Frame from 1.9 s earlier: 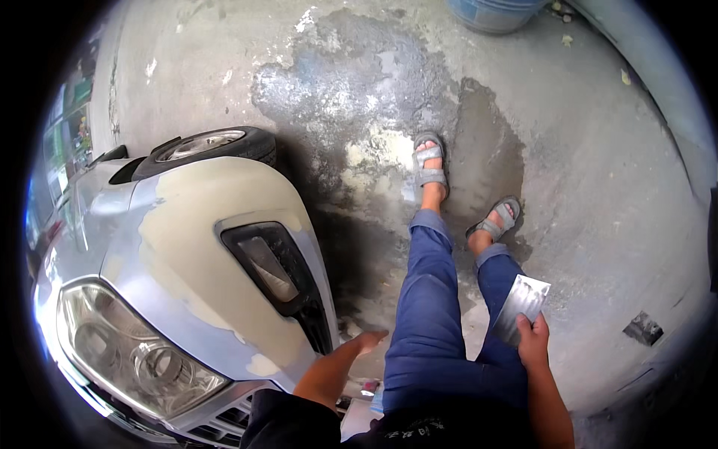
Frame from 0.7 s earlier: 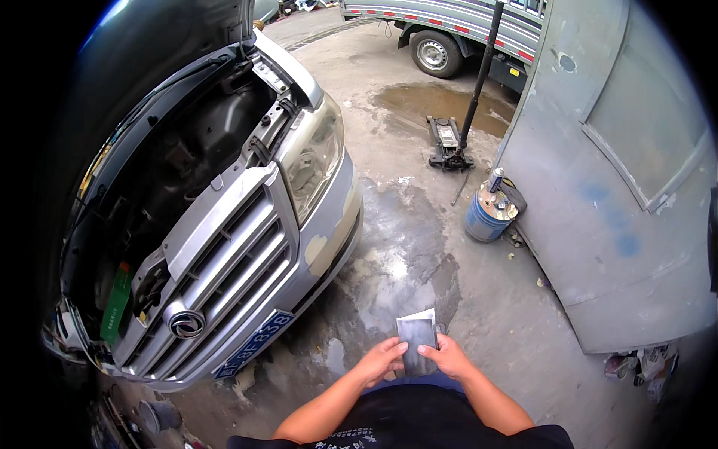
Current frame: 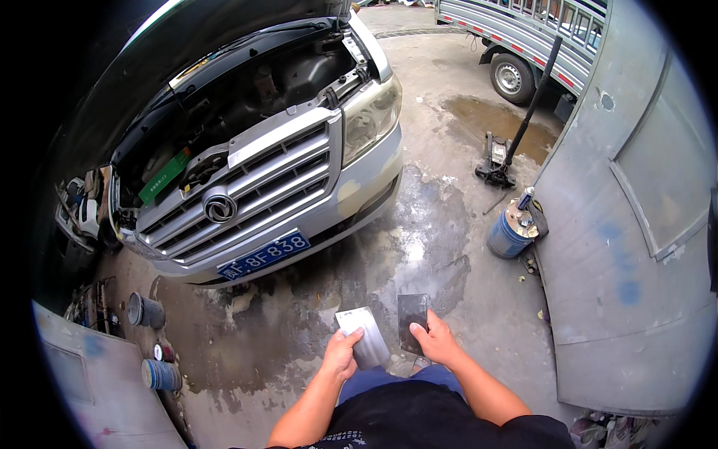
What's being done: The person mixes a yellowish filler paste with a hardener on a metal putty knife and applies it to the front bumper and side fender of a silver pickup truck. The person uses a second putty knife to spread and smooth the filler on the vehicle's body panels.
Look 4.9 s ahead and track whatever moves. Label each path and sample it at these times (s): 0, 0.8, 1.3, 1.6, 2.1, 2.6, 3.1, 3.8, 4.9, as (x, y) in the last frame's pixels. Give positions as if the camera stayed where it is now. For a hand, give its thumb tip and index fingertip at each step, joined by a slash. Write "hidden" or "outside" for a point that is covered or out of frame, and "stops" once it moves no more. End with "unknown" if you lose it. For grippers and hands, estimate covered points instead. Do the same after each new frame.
narrow dark steel putty knife: (363, 337) (277, 430) (299, 448) outside outside outside outside outside outside
wide shiny steel putty knife: (413, 323) (323, 431) (296, 409) (316, 444) outside (303, 447) (300, 433) (285, 431) outside
left hand: (361, 330)/(362, 321) (272, 425)/(268, 413) (292, 445)/(287, 432) outside/(269, 439) outside/(264, 439) outside/(268, 444) outside outside outside/(277, 448)
right hand: (412, 326)/(413, 316) (323, 437)/(325, 429) (295, 413)/(306, 411) (316, 444)/(300, 426) outside/(284, 438) (299, 444)/(281, 428) (305, 437)/(294, 424) (285, 433)/(298, 432) outside

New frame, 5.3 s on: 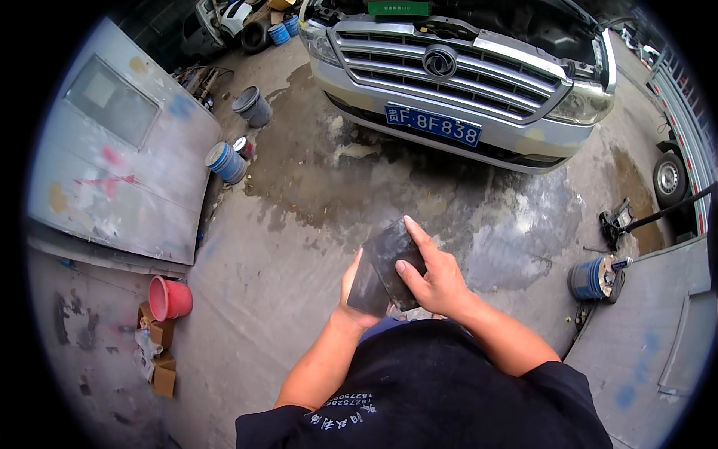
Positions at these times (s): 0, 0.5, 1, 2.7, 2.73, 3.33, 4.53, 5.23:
narrow dark steel putty knife: (369, 283) (370, 281) (380, 278) (378, 261) (378, 262) (443, 288) (278, 301) (234, 275)
wide shiny steel putty knife: (398, 263) (400, 277) (435, 265) (440, 269) (438, 270) (472, 271) (287, 279) (237, 246)
left hand: (361, 247)/(396, 241) (363, 248)/(395, 246) (350, 252)/(394, 245) (374, 252)/(371, 232) (375, 252)/(371, 233) (443, 279)/(439, 271) (263, 280)/(270, 295) (230, 250)/(233, 249)
right hand: (399, 279)/(402, 230) (403, 285)/(406, 238) (440, 263)/(451, 216) (446, 276)/(440, 245) (444, 272)/(439, 242) (472, 271)/(473, 277) (285, 279)/(294, 279) (245, 247)/(236, 245)

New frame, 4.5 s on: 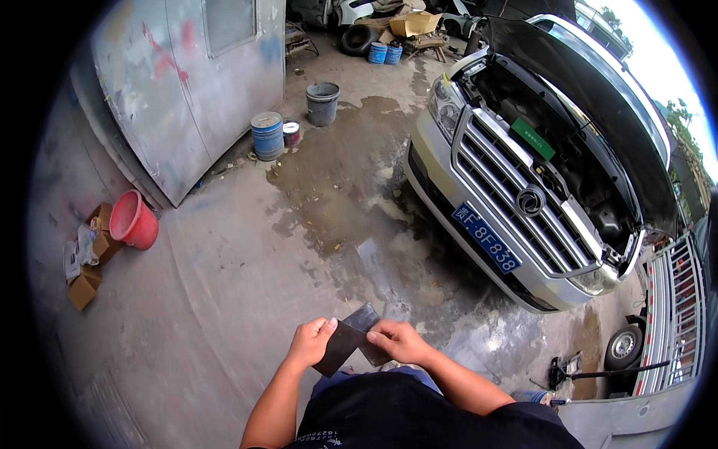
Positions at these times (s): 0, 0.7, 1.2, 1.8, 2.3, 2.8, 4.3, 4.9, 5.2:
narrow dark steel putty knife: (338, 348) (285, 289) (260, 239) (223, 189) (231, 140) (234, 126) (255, 84) (256, 90) (274, 86)
wide shiny steel putty knife: (368, 335) (311, 263) (281, 216) (248, 159) (253, 124) (252, 109) (284, 83) (289, 86) (299, 85)
left hand: (333, 320)/(325, 335) (291, 258)/(291, 256) (269, 214)/(270, 218) (236, 173)/(235, 178) (247, 127)/(246, 131) (246, 115)/(245, 119) (268, 77)/(269, 81) (266, 83)/(265, 86) (278, 80)/(279, 86)
right hand: (370, 335)/(372, 337) (322, 271)/(311, 262) (290, 221)/(284, 214) (252, 158)/(252, 155) (250, 124)/(255, 125) (249, 109)/(253, 110) (291, 78)/(288, 83) (292, 83)/(292, 87) (303, 82)/(302, 85)

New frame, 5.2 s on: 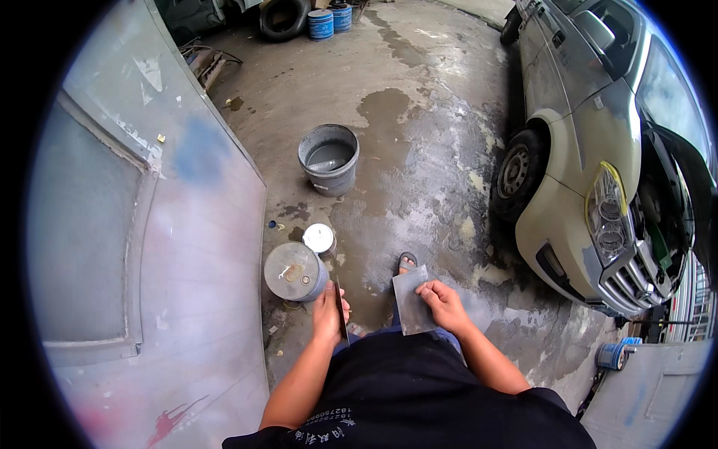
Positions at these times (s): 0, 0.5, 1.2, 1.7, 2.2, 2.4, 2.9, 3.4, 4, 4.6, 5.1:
narrow dark steel putty knife: (339, 310) (405, 217) (419, 255) (415, 260) (413, 255) (415, 259) (410, 257) (412, 258) (413, 260) (429, 258) (464, 297)
wide shiny steel putty knife: (415, 300) (409, 218) (419, 255) (415, 260) (413, 255) (415, 259) (410, 257) (412, 258) (413, 260) (429, 258) (464, 297)
small dark red filler can with white lid: (320, 239) (320, 239) (320, 239) (320, 239) (320, 239) (320, 239) (320, 239) (319, 240) (316, 226) (327, 206) (360, 190)
small white hardener tube: (319, 237) (319, 237) (319, 237) (315, 235) (317, 232) (317, 232) (317, 232) (317, 232) (315, 230) (321, 214) (354, 193)
left hand: (328, 283)/(340, 293) (388, 206)/(392, 213) (324, 248)/(316, 251) (324, 244)/(306, 244) (307, 238)/(299, 240) (306, 241)/(305, 244) (297, 250)/(298, 256) (302, 251)/(302, 251) (318, 243)/(315, 245) (316, 222)/(315, 226) (348, 192)/(345, 196)
right hand: (421, 291)/(418, 293) (410, 216)/(412, 217) (422, 252)/(424, 248) (415, 257)/(421, 256) (413, 253)/(418, 251) (416, 257)/(422, 255) (412, 254)/(417, 253) (413, 256)/(419, 254) (414, 257)/(420, 255) (431, 254)/(432, 254) (467, 297)/(471, 296)

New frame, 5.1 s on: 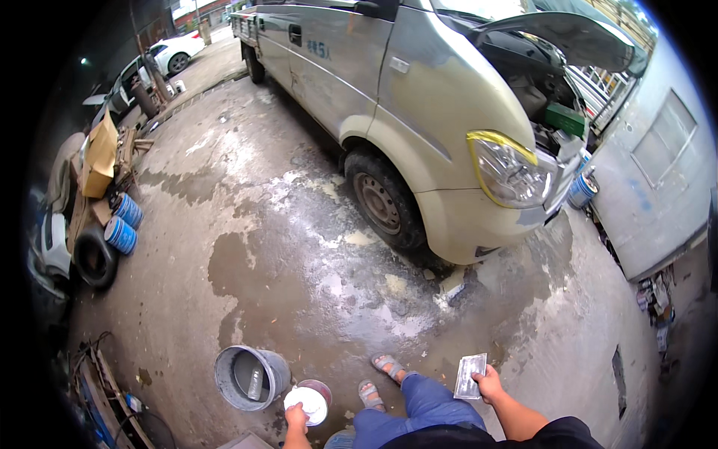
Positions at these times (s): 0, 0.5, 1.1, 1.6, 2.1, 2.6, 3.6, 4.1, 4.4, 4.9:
narrow dark steel putty knife: (470, 376) outside outside outside outside outside outside outside outside outside
wide shiny steel putty knife: (470, 376) outside outside outside outside outside outside outside stops
small dark red filler can with white lid: (309, 403) (361, 390) (521, 391) (577, 428) outside outside stops
small white hardener tube: (306, 405) (357, 388) (522, 388) (580, 425) outside outside outside stops
left hand: (300, 402)/(302, 405) (351, 371)/(349, 374) (522, 361)/(517, 367) (583, 404)/(582, 407) (598, 445)/(597, 446) outside outside outside (602, 447)/(602, 447) (601, 448)/(602, 447)
right hand: (472, 375)/(473, 368) outside outside outside outside outside outside outside outside outside

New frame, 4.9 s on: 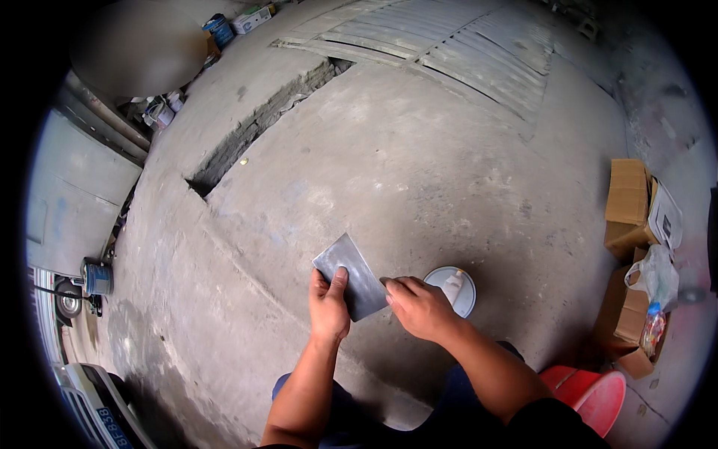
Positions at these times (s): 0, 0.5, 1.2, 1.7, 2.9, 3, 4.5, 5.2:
narrow dark steel putty knife: (351, 277) (357, 285) (341, 294) (353, 303) (347, 284) (346, 282) (329, 294) (332, 295)
wide shiny steel putty knife: (390, 294) (386, 311) (412, 285) (373, 298) (357, 280) (354, 279) (340, 291) (343, 292)
small white hardener tube: (452, 288) (452, 288) (452, 288) (452, 288) (452, 288) (452, 288) (488, 319) (492, 326)
left hand: (342, 270)/(339, 259) (353, 277)/(352, 266) (317, 268)/(359, 259) (360, 288)/(362, 277) (343, 275)/(342, 265) (340, 275)/(339, 265) (326, 284)/(324, 277) (330, 285)/(328, 279)
right hand: (392, 298)/(389, 281) (385, 311)/(391, 306) (413, 278)/(423, 243) (386, 320)/(402, 266) (469, 436)/(363, 445) (435, 426)/(353, 416) (491, 311)/(494, 311) (469, 295)/(471, 290)

